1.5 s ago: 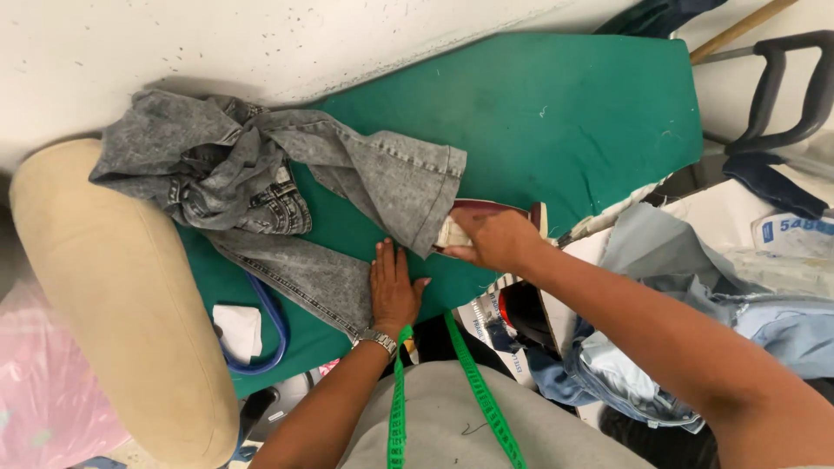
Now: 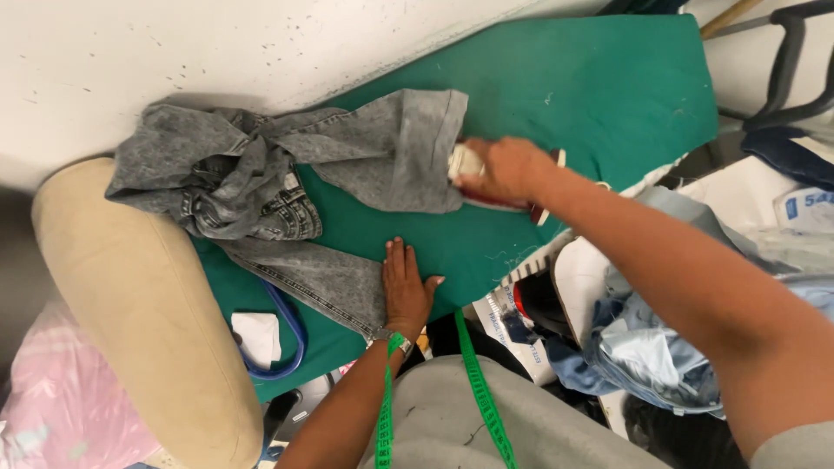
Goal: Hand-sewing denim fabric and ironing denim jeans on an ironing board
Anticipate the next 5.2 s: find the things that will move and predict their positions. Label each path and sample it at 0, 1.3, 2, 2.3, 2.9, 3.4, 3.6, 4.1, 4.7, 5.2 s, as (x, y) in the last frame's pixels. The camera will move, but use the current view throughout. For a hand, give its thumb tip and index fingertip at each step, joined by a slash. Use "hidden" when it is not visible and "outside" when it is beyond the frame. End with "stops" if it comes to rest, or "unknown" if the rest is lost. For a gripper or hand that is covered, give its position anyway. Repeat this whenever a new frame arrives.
gray acid-wash jeans: (261, 182) (280, 182) (235, 189) (256, 186) (257, 202) (259, 200) (253, 194) (255, 192) (257, 188) (266, 192)
maroon and white iron: (498, 180) (695, 166) (585, 209) (549, 207) (511, 220) (505, 204) (520, 185) (520, 133) (516, 97) (505, 117)
left hand: (443, 280)/(410, 249) (454, 207)/(461, 172) (301, 187)/(293, 179) (490, 134)/(458, 125) (451, 223)/(441, 180) (449, 175)/(440, 137) (450, 128)/(451, 95) (435, 68)/(425, 42) (362, 83)/(356, 79) (403, 103)/(398, 93)
right hand: (457, 184)/(468, 153) (718, 202)/(740, 178) (587, 202)/(602, 182) (544, 200)/(555, 178) (476, 217)/(484, 191) (471, 214)/(485, 186) (486, 189)/(504, 166) (489, 133)/(506, 111) (488, 102)/(496, 70) (471, 131)/(472, 100)

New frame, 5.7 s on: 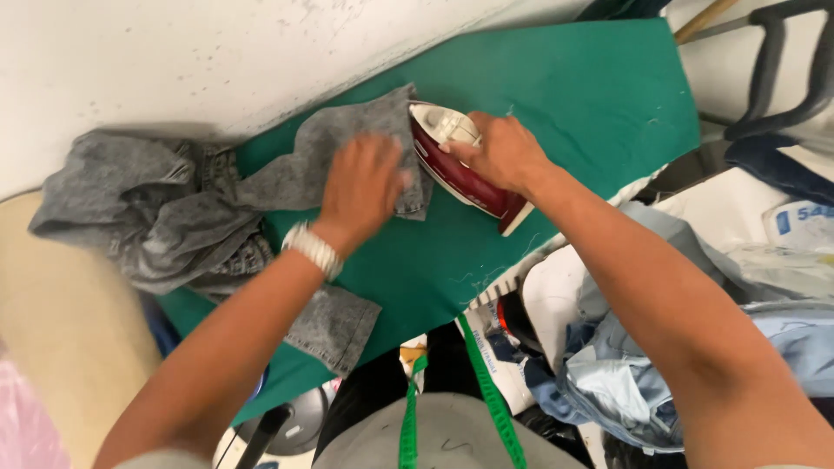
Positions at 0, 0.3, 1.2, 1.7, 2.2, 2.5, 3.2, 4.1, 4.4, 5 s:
gray acid-wash jeans: (215, 215) (214, 221) (218, 220) (220, 213) (222, 214) (220, 224) (218, 218) (224, 224) (239, 233) (235, 227)
maroon and white iron: (467, 163) (486, 184) (531, 218) (536, 229) (448, 187) (443, 147) (439, 180) (634, 174) (588, 214) (455, 205)
left hand: (408, 180)/(405, 158) (414, 232)/(418, 225) (397, 175)/(401, 155) (463, 224)/(446, 169) (455, 276)/(439, 243) (453, 277)/(440, 248) (432, 299)/(429, 282) (420, 153)/(396, 167) (443, 313)/(448, 285) (362, 205)/(356, 184)
right hand: (445, 155)/(464, 134) (460, 184)/(470, 152) (520, 227)/(538, 194) (544, 243)/(563, 204) (429, 187)/(451, 158) (428, 137)/(453, 107) (427, 185)/(436, 150) (665, 205)/(686, 166) (590, 230)/(610, 189) (446, 213)/(458, 178)

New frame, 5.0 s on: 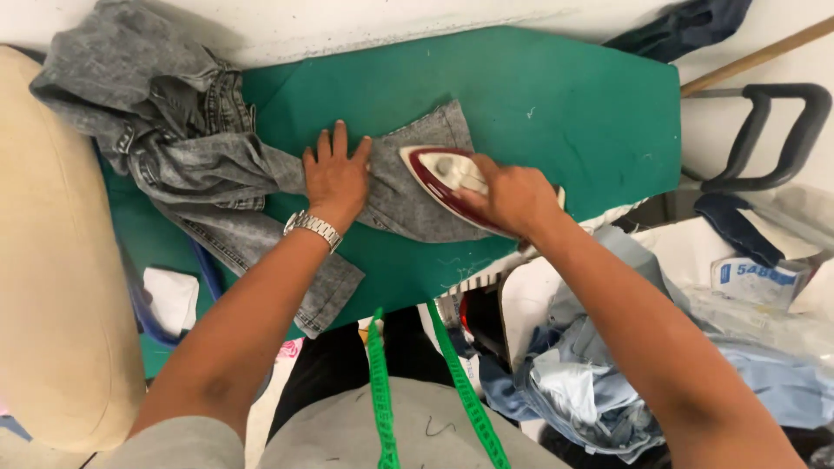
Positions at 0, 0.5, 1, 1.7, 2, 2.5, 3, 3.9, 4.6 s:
gray acid-wash jeans: (228, 159) (238, 171) (232, 165) (239, 166) (238, 171) (238, 171) (247, 171) (252, 172) (240, 164)
maroon and white iron: (469, 189) (457, 160) (459, 135) (473, 203) (478, 212) (476, 199) (464, 144) (473, 160) (568, 131)
left hand: (368, 170)/(366, 147) (366, 166)/(367, 144) (362, 168)/(362, 142) (406, 230)/(406, 212) (425, 278)/(422, 269) (463, 285)/(463, 279) (484, 262)/(491, 234) (481, 263)/(491, 236) (420, 212)/(425, 210)
right hand: (460, 195)/(477, 165) (460, 174)/(461, 137) (469, 151)/(468, 111) (478, 225)/(473, 187) (484, 240)/(479, 202) (479, 225)/(476, 182) (469, 155)/(475, 116) (477, 175)/(472, 136) (577, 156)/(604, 123)

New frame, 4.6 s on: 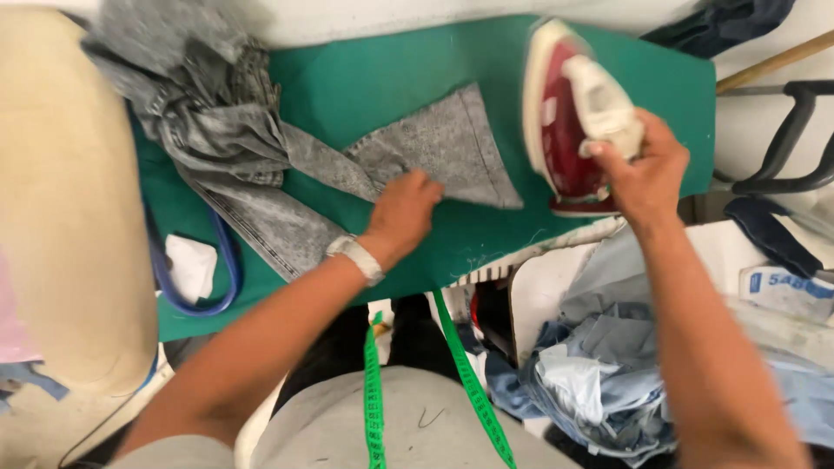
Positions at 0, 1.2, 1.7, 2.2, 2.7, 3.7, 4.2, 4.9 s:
gray acid-wash jeans: (254, 141) (267, 142) (272, 149) (252, 151) (235, 155) (290, 149) (296, 147) (284, 156)
maroon and white iron: (576, 120) (611, 200) (611, 200) (611, 200) (611, 200) (611, 200) (611, 200) (503, 223)
left hand: (426, 199)/(431, 198) (326, 246)/(336, 225) (370, 196)/(375, 161) (333, 223)/(350, 203) (290, 280)/(313, 249) (333, 280)/(334, 271) (482, 184)/(481, 143) (454, 122)/(438, 114)
right hand: (585, 148)/(615, 115) (525, 251)/(542, 252) (388, 288)/(390, 286) (471, 359)/(518, 336) (511, 356)/(533, 357) (471, 264)/(477, 244) (503, 265)/(543, 256) (507, 248)/(525, 209)

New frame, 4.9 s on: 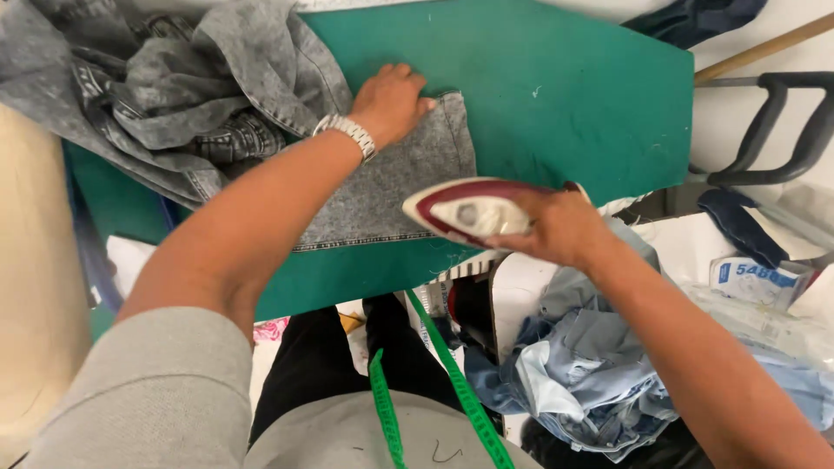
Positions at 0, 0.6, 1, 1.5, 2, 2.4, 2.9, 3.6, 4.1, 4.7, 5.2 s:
maroon and white iron: (489, 215) (478, 197) (482, 164) (460, 128) (476, 117) (470, 136) (476, 193) (484, 120) (504, 130) (578, 168) (521, 191)
left hand: (435, 105)/(417, 97) (454, 96)/(435, 93) (452, 89)/(432, 90) (491, 244)/(485, 203) (490, 274)/(481, 205) (499, 275)/(485, 211) (491, 310)/(477, 257) (441, 288)/(428, 245) (445, 274)/(431, 245) (464, 190)/(462, 194) (452, 204)/(447, 205)
right hand: (493, 241)/(510, 199) (474, 216)/(489, 177) (477, 179)/(506, 147) (460, 145)/(491, 113) (479, 127)/(501, 90) (466, 150)/(484, 112) (473, 220)/(486, 187) (488, 130)/(505, 92) (509, 140)/(524, 101) (573, 191)/(604, 164) (499, 217)/(513, 188)

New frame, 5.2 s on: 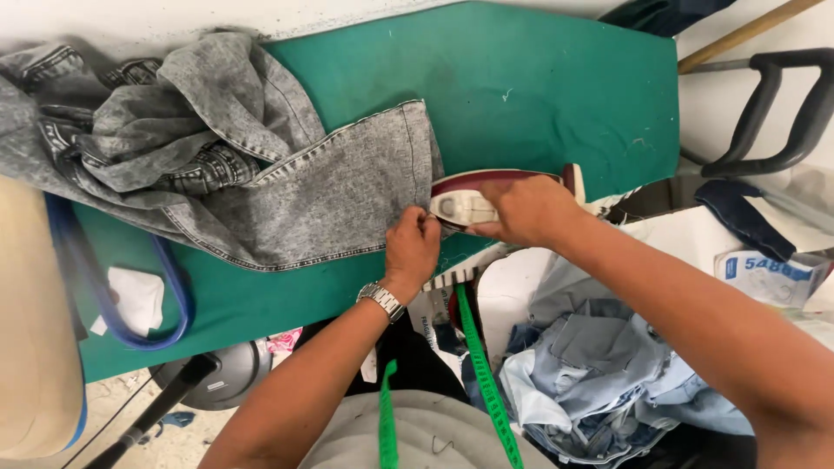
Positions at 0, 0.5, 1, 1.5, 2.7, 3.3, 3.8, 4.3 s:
gray acid-wash jeans: (228, 167) (228, 166) (228, 175) (227, 166) (240, 167) (228, 186) stops
maroon and white iron: (495, 202) (474, 128) (495, 193) (563, 202) (560, 229) (452, 166) (464, 125) (432, 116)
left hand: (431, 218)/(427, 219) (443, 240)/(431, 219) (408, 263)/(411, 241) (326, 173)/(311, 142) (361, 249)/(350, 206) (407, 301)/(399, 254) (480, 280)/(476, 227) (476, 283)/(474, 229)
right hand: (474, 230)/(489, 198) (435, 149)/(458, 115) (474, 223)/(489, 192) (552, 235)/(582, 203) (549, 262)/(578, 227) (444, 192)/(448, 148) (464, 155)/(466, 105) (435, 138)/(447, 94)

